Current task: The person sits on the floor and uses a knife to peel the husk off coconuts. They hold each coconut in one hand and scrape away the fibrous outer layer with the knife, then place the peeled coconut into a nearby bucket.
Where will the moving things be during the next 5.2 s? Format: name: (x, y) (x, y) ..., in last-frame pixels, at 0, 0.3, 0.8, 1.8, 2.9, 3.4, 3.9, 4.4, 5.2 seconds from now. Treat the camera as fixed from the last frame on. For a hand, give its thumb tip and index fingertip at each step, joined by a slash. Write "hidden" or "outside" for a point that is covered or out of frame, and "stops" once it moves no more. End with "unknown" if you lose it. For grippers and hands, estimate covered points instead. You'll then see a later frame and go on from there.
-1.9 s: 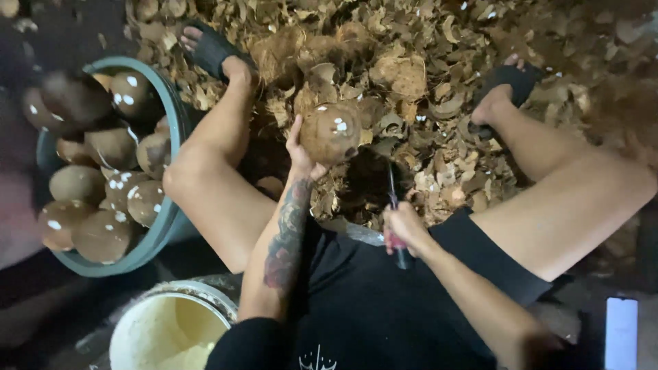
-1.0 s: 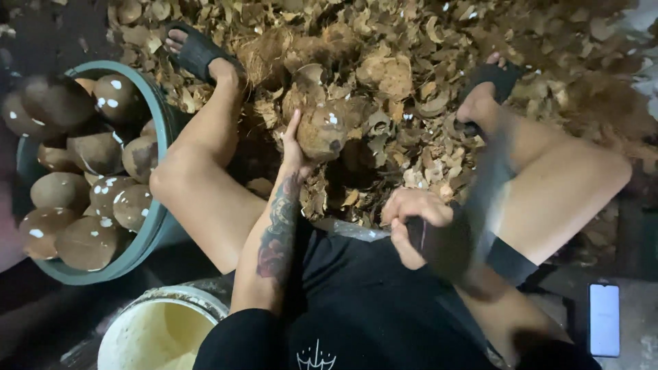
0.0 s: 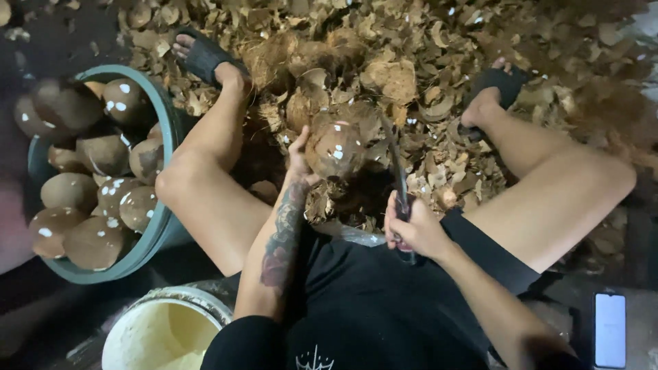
curved knife with pink-wrapped handle: (400, 190) (506, 210) (386, 197) (375, 194) (407, 228) (475, 251) (383, 175) (357, 175) (368, 191)
smooth brown coconut with white nicks: (335, 150) (330, 151) (332, 154) (333, 138) (330, 139) (328, 138) (323, 134) (319, 138) (327, 136)
left hand: (310, 122)/(337, 123) (300, 125)/(331, 125) (306, 123)/(332, 126) (309, 124)/(324, 114) (311, 119)/(326, 116) (310, 118)/(318, 116) (295, 125)/(314, 113) (302, 119)/(319, 117) (301, 121)/(316, 118)
right hand: (390, 221)/(391, 221) (421, 253)/(433, 249) (377, 215)/(381, 216) (368, 221)/(372, 220) (413, 226)/(413, 220) (394, 219)/(398, 228) (368, 199)/(372, 192) (370, 195)/(371, 200) (361, 211)/(366, 211)

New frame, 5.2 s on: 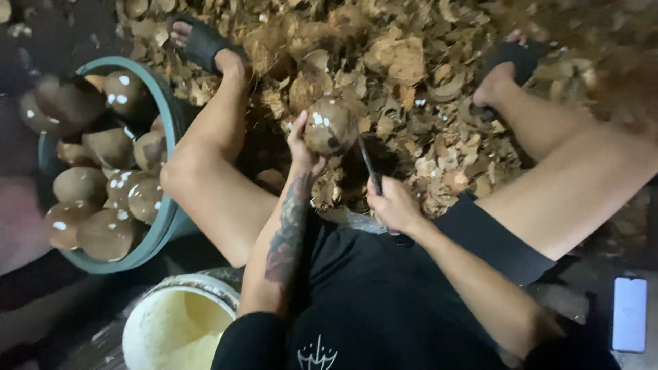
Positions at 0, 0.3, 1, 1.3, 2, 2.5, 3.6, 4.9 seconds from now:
curved knife with pink-wrapped handle: (374, 182) (445, 182) (443, 245) (388, 183) (386, 172) (372, 168) (405, 178) (418, 154)
smooth brown coconut with white nicks: (330, 126) (321, 128) (323, 132) (320, 132) (325, 128) (328, 130) (316, 127) (332, 146)
left hand: (302, 112)/(318, 108) (294, 111)/(313, 107) (300, 112)/(322, 114) (284, 109)/(314, 103) (290, 110)/(319, 102) (313, 115)/(324, 113) (284, 111)/(308, 106) (318, 126)/(328, 123)
right hand: (368, 203)/(373, 202) (378, 211)/(390, 216) (386, 220)/(395, 228) (379, 201)/(378, 201) (372, 190)/(370, 186) (389, 216)/(394, 224) (390, 192)/(395, 198) (387, 188)/(391, 198)

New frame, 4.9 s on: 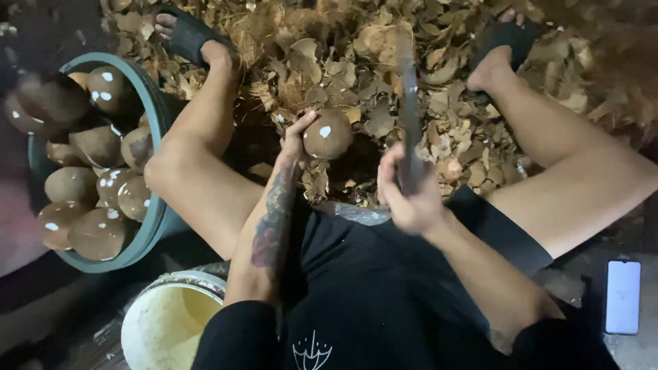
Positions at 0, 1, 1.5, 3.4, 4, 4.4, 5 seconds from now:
curved knife with pink-wrapped handle: (411, 139) (386, 166) (378, 167) (422, 162) (448, 193) (363, 172) (395, 169)
smooth brown coconut with white nicks: (327, 134) (324, 133) (323, 131) (322, 127) (316, 121) (321, 122) (323, 122)
left hand: (311, 114)/(323, 111) (302, 104)/(327, 102) (306, 106)/(317, 108) (313, 102)/(317, 113) (303, 91)/(303, 117) (303, 103)/(313, 108) (296, 101)/(315, 91)
right hand: (380, 175)/(384, 185) (383, 175)/(387, 185) (371, 187)/(376, 188) (408, 168)/(402, 164) (375, 189)/(385, 197) (361, 189)/(367, 190) (382, 183)/(381, 183)

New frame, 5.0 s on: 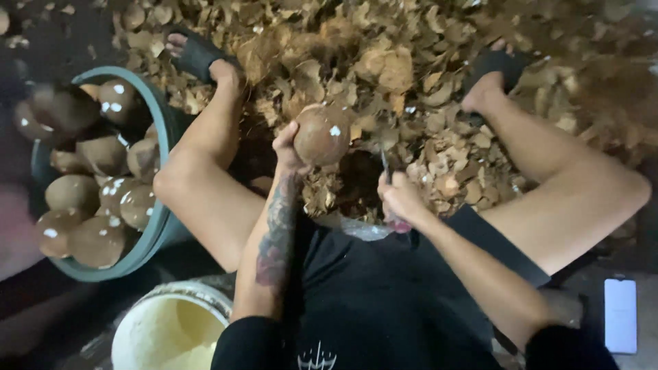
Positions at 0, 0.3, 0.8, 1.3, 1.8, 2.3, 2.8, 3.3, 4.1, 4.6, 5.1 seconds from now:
curved knife with pink-wrapped handle: (390, 183) (432, 221) (381, 166) (378, 172) (419, 162) (360, 184) (378, 158) (367, 174) (352, 178) (366, 164) (352, 175)
smooth brown coconut with white nicks: (321, 136) (320, 139) (320, 135) (311, 125) (315, 134) (322, 134) (308, 125) (313, 134) (311, 128) (322, 126) (320, 129)
left hand: (295, 115)/(314, 106) (308, 120)/(316, 113) (299, 121)/(312, 108) (280, 112)/(299, 102) (293, 111)/(312, 111) (303, 118)/(317, 113) (279, 111)/(301, 106) (289, 113)/(313, 109) (289, 108)/(308, 112) (292, 104)/(319, 100) (301, 109)/(325, 110)
right hand: (377, 196)/(376, 196) (372, 205)/(378, 204) (363, 193)/(371, 185) (370, 187)/(373, 194) (372, 203)/(379, 216) (363, 204)/(369, 205) (357, 193)/(364, 182) (363, 193)/(366, 193) (358, 201)/(360, 173) (359, 178)/(364, 181) (360, 192)/(362, 174)

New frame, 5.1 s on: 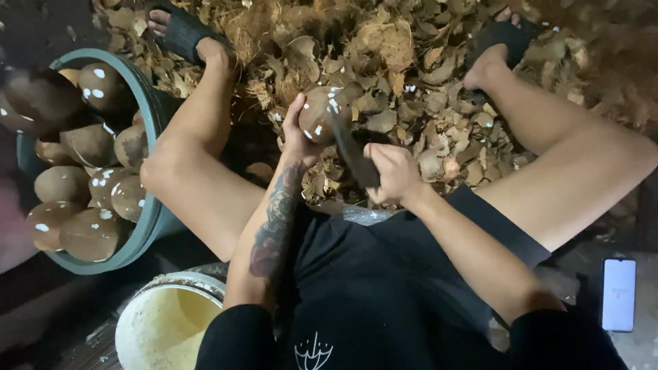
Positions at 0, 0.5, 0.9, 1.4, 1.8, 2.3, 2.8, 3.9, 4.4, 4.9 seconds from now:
curved knife with pink-wrapped handle: (358, 162) (370, 143) (356, 139) (354, 142) (360, 145) (355, 144) (396, 117) hidden hidden hidden
smooth brown coconut with white nicks: (324, 115) (331, 123) (328, 128) (328, 131) (323, 123) (328, 124) (330, 126) (362, 127) (357, 118) (284, 89)
left hand: (303, 95)/(328, 94) (307, 100)/(331, 102) (311, 107)/(331, 108) (313, 107)/(330, 110) (303, 106)/(323, 101) (310, 104)/(326, 99) (306, 100)/(329, 94) (331, 117)/(338, 109) (347, 114)/(334, 94) (259, 92)/(245, 80)
right hand: (365, 180)/(368, 162) (360, 149)/(369, 153) (361, 149)/(365, 147) (346, 153)/(360, 139) (349, 160)/(360, 143) (346, 157)/(357, 148) (370, 126)/(400, 128) (384, 98)/(366, 87) (360, 95)/(363, 83) (277, 79)/(278, 49)

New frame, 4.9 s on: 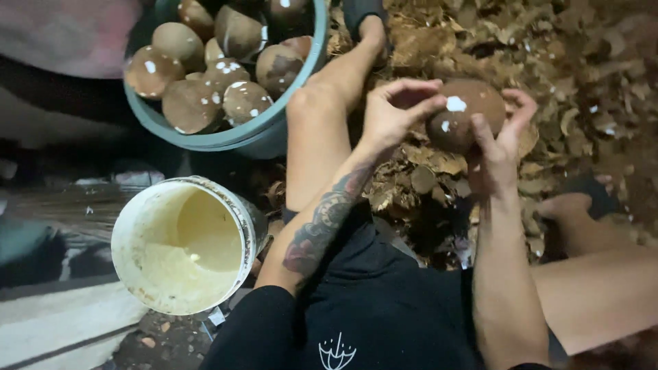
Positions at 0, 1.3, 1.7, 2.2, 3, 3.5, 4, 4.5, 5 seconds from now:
smooth brown coconut with white nicks: (466, 115) (281, 7) (288, 12) stops
hairy fibrous coconut: hidden (470, 124) (470, 124) (470, 124) (470, 124) (470, 124) (448, 128) (454, 130) (557, 121)
left hand: (443, 103)/(434, 84) (368, 14)/(338, 31) (450, 53)/(456, 52) (432, 72)/(424, 72) (418, 62)/(411, 52) (415, 74)/(406, 66) (417, 77)/(409, 60) (414, 96)/(408, 82) (448, 110)/(452, 87)
right hand: (487, 108)/(495, 84) (432, 71)/(449, 46) (553, 176)/(569, 171) (438, 128)/(454, 118) (452, 173)/(443, 165) (442, 119)/(469, 109) (413, 153)/(442, 122) (419, 152)/(455, 117) (568, 129)/(541, 115)

